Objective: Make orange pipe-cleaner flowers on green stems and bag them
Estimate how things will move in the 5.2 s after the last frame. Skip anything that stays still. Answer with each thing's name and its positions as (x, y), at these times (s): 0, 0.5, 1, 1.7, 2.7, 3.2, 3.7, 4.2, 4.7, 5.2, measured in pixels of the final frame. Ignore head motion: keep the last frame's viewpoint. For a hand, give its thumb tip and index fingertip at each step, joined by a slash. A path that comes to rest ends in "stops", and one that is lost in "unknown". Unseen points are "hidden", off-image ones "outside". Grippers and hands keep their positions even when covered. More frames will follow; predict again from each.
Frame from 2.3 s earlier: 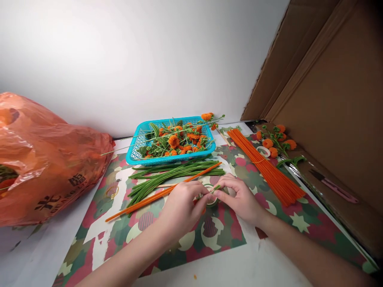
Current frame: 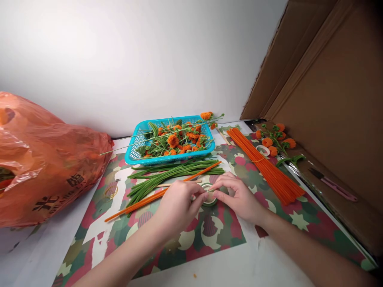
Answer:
orange pipe-cleaner flower with green stem: (206, 194) (206, 194) (207, 195) hidden (202, 214) (173, 194) (170, 189) (177, 179) (177, 182) (175, 175)
green floral tape roll: (208, 196) (208, 196) (208, 196) (208, 196) (204, 204) stops
left hand: (209, 194)/(205, 206) (209, 196)/(205, 209) (210, 195)/(208, 207) (206, 198)/(204, 208) (199, 180)/(198, 187) (166, 161)/(169, 166) (151, 181)/(160, 179) (174, 179)/(180, 175) (176, 184)/(175, 182) (173, 176)/(181, 169)
right hand: (212, 192)/(210, 194) (212, 194)/(210, 198) (213, 191)/(212, 196) (210, 196)/(211, 204) (204, 202)/(200, 208) (206, 203)/(201, 181) (166, 195)/(164, 183) (179, 184)/(170, 168) (178, 180)/(176, 180) (179, 173)/(180, 180)

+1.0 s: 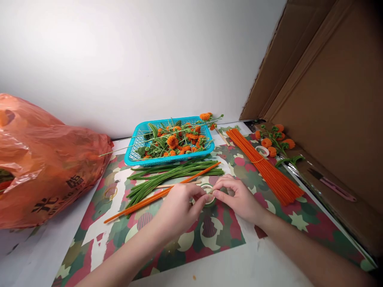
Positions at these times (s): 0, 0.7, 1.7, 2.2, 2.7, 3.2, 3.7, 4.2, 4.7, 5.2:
orange pipe-cleaner flower with green stem: (206, 195) hidden (202, 214) (172, 195) (169, 190) (176, 180) (176, 183) (175, 176) (178, 175) (176, 172)
green floral tape roll: (207, 196) (207, 196) (204, 203) stops
left hand: (209, 196)/(207, 208) (205, 199)/(203, 209) (199, 181)/(198, 187) (165, 162)/(168, 167) (150, 182)/(159, 180) (173, 180)/(179, 176) (175, 185)/(174, 183) (172, 177)/(180, 170) (176, 180)/(180, 164) (170, 171)/(182, 176)
right hand: (213, 192)/(211, 197) (210, 197)/(211, 205) (203, 203)/(199, 208) (205, 204)/(201, 182) (166, 196)/(163, 184) (179, 185)/(169, 169) (177, 181)/(175, 181) (179, 174)/(179, 181) (177, 181)/(177, 171) (181, 176)/(180, 174)

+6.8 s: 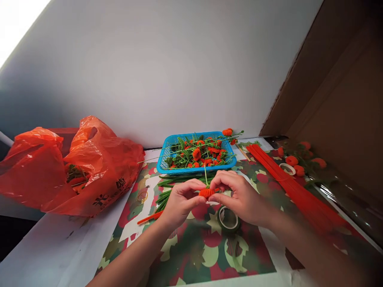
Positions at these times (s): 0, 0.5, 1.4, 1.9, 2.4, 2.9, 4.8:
left hand: (207, 199)/(205, 191) (203, 188)/(203, 184) (206, 186)/(205, 190) (208, 188)/(210, 182) (207, 187)/(208, 192) (208, 192)/(201, 189) (44, 155)/(47, 146)
right hand: (209, 195)/(215, 197) (213, 184)/(214, 183) (209, 183)/(208, 183) (210, 188)/(205, 180) (210, 190)/(205, 185) (212, 191)/(212, 179) (228, 161)/(227, 163)

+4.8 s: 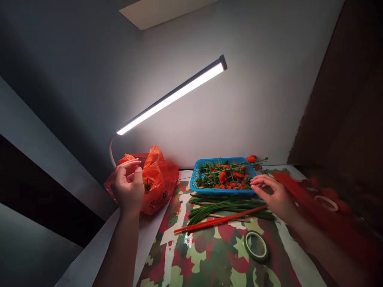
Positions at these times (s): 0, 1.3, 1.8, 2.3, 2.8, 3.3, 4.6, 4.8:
orange pipe cleaner: (220, 221) (234, 215) (240, 230) (242, 216) (215, 172) (231, 184) (199, 188) (200, 190)
orange pipe cleaner: (224, 218) (236, 222) (243, 235) (253, 221) (258, 172) (240, 189) (247, 199) (252, 201)
left hand: (140, 169)/(141, 164) (240, 226)/(231, 229) (230, 214)/(232, 208) (242, 177)/(240, 180) (216, 177)/(215, 179) (237, 189)/(235, 190) (236, 197)/(236, 203) (238, 199)/(237, 205)
right hand: (252, 184)/(252, 186) (238, 183)/(235, 193) (234, 187)/(233, 198) (240, 181)/(240, 193) (261, 176)/(258, 182) (240, 190)/(246, 202) (238, 201)/(244, 207) (240, 202)/(245, 210)

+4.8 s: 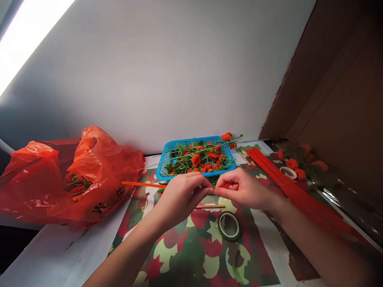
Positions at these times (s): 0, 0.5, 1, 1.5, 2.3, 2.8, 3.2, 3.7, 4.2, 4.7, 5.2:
orange pipe cleaner: (160, 187) (156, 198) (155, 205) (159, 212) (150, 225) (164, 195) (163, 194) (159, 204) (155, 210) (161, 202) (147, 217)
orange pipe cleaner: (226, 187) (270, 166) (275, 180) (276, 179) (224, 186) (225, 189) (278, 182) (279, 183) (267, 173) (270, 175) (268, 172)
left hand: (211, 187)/(210, 194) (213, 188)/(210, 198) (213, 189)/(214, 195) (213, 189)/(215, 192) (217, 189)/(218, 186) (217, 189)/(215, 197) (215, 192)/(214, 191) (214, 189)/(215, 193) (212, 185)/(212, 190) (214, 187)/(214, 192) (214, 186)/(212, 184)
right hand: (213, 191)/(219, 198) (221, 190)/(229, 201) (220, 173)/(220, 191) (218, 182)/(222, 193) (224, 184)/(230, 195) (223, 185)/(227, 196) (220, 182)/(224, 193) (219, 185)/(224, 196) (219, 180)/(223, 193) stops

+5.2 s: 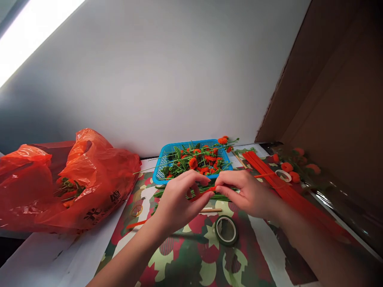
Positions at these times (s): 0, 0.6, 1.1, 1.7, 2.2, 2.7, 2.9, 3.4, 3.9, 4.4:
orange pipe cleaner: (142, 223) (154, 203) (207, 193) (152, 211) (143, 224) (207, 199) (208, 193) (135, 243) (139, 237) (142, 234)
orange pipe cleaner: (263, 175) (264, 178) (259, 177) (269, 185) (269, 186) (269, 191) (270, 189) (247, 168) (267, 168) (277, 163)
left hand: (211, 190)/(209, 188) (206, 191)/(210, 193) (213, 194)/(210, 203) (209, 197)/(210, 199) (205, 197)/(205, 203) (201, 202)/(203, 210) (202, 195)/(205, 202) (204, 188)/(207, 189) (203, 189)/(207, 195) (203, 188)/(203, 197)
right hand: (217, 186)/(221, 196) (215, 185)/(220, 197) (216, 188)/(218, 199) (217, 195)/(225, 203) (213, 197)/(222, 204) (214, 197)/(224, 207) (216, 191)/(217, 200) (212, 183)/(207, 185) (212, 185)/(207, 188) (210, 188)/(206, 188)

